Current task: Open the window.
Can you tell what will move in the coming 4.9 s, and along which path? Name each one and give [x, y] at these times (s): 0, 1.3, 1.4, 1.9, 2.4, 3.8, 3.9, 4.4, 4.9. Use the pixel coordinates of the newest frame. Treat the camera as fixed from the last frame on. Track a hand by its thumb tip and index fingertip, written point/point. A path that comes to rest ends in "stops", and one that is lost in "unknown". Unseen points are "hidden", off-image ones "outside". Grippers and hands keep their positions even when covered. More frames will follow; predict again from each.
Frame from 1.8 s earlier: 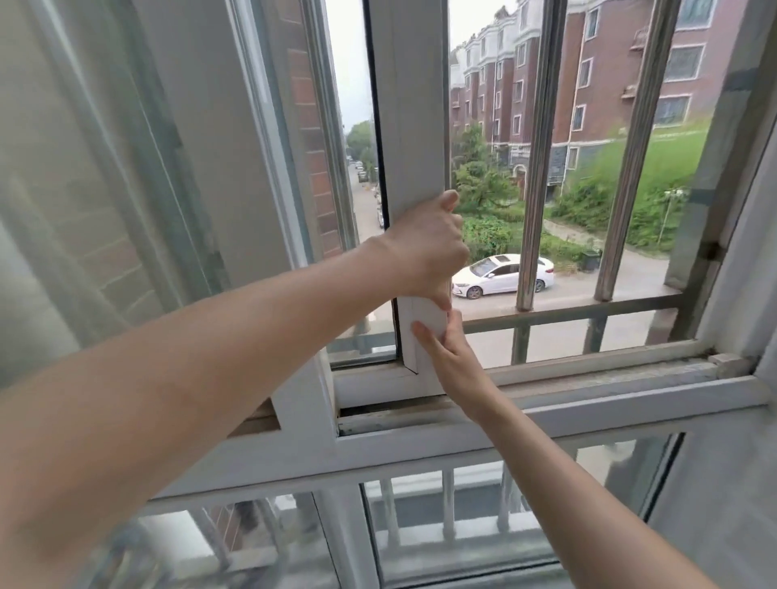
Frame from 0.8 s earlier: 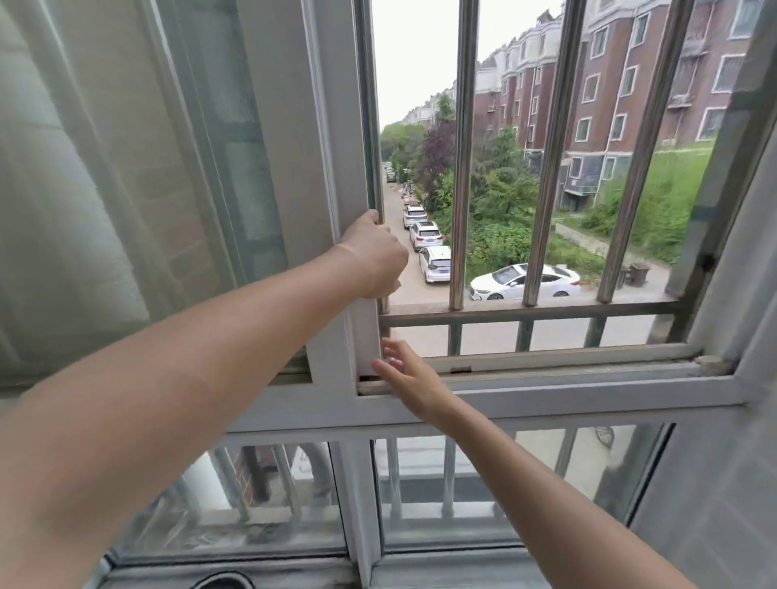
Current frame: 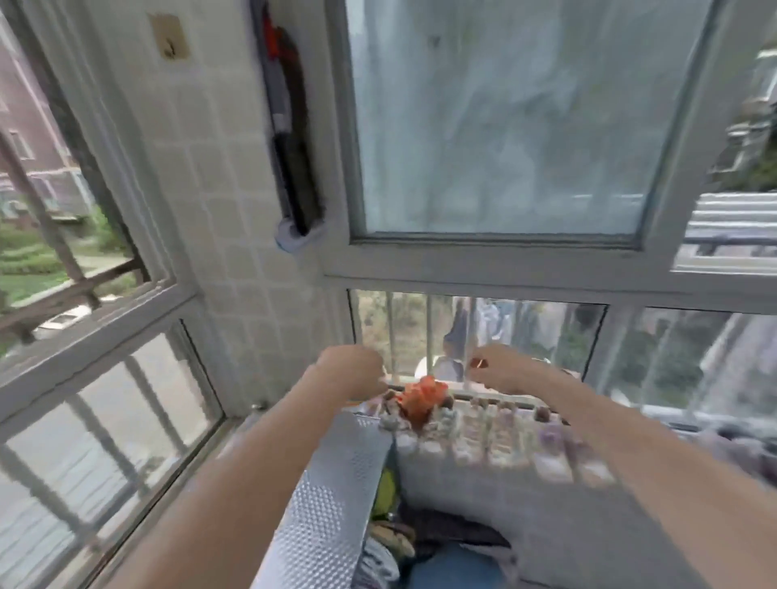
left hand: [386, 380]/[376, 370] outside outside outside outside outside outside outside outside
right hand: [467, 369]/[471, 373] outside outside outside outside outside outside outside outside

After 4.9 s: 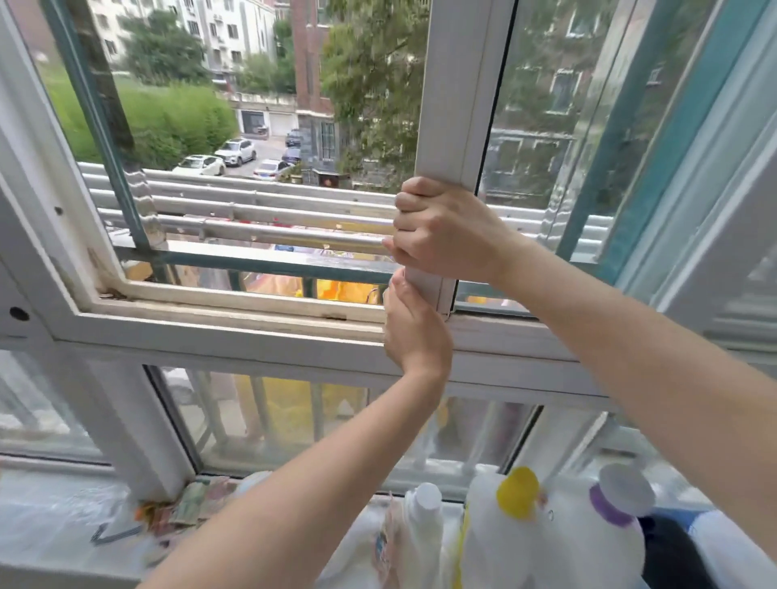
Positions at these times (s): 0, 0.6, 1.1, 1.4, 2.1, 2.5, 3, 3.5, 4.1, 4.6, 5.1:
white-framed sliding window sash: [595, 164] [643, 154] [706, 92] [738, 52] [753, 121] outside outside outside outside hidden hidden
left hand: [391, 279]/[404, 270] [401, 179]/[439, 186] [507, 112]/[464, 37] [499, 119]/[460, 25] [520, 120]/[501, 37] [700, 150]/[672, 47] [690, 171]/[692, 65] [603, 382]/[616, 375] unknown
right hand: [391, 228]/[420, 246] [471, 228]/[498, 169] [428, 269]/[496, 216] [422, 259]/[493, 216] [464, 251]/[503, 204] [578, 265]/[673, 231] [585, 284]/[674, 240] [638, 572]/[661, 562] unknown

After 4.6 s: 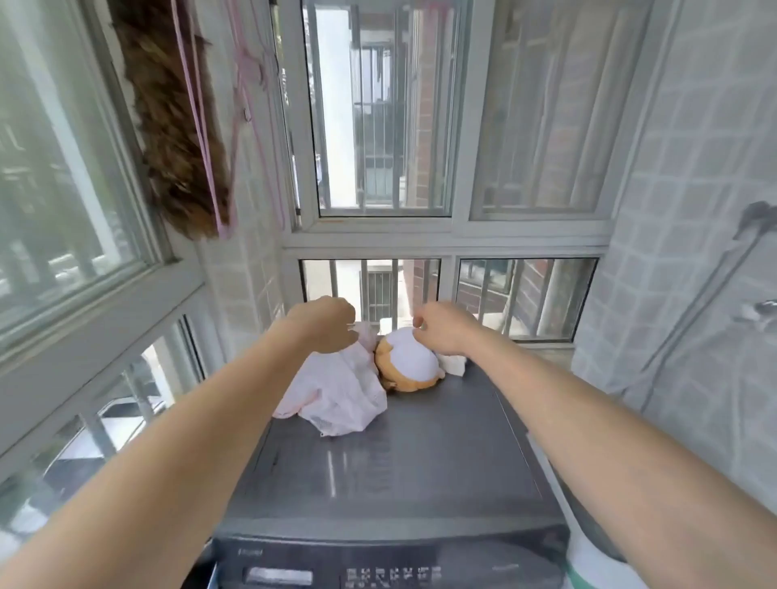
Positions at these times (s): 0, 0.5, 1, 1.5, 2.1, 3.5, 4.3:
white-framed sliding window sash: [382, 112] [382, 112] [382, 112] [374, 158] [365, 171] [465, 154] [491, 156]
left hand: [355, 327]/[350, 317] [337, 234]/[334, 227] [334, 224]/[317, 207] [324, 211]/[305, 206] [324, 210]/[306, 215] [402, 233]/[385, 224] [401, 233]/[384, 223]
right hand: [421, 326]/[422, 328] [371, 229]/[373, 230] [342, 210]/[336, 198] [306, 199]/[297, 195] [297, 210]/[305, 205] [403, 194]/[406, 188] [429, 205]/[437, 201]

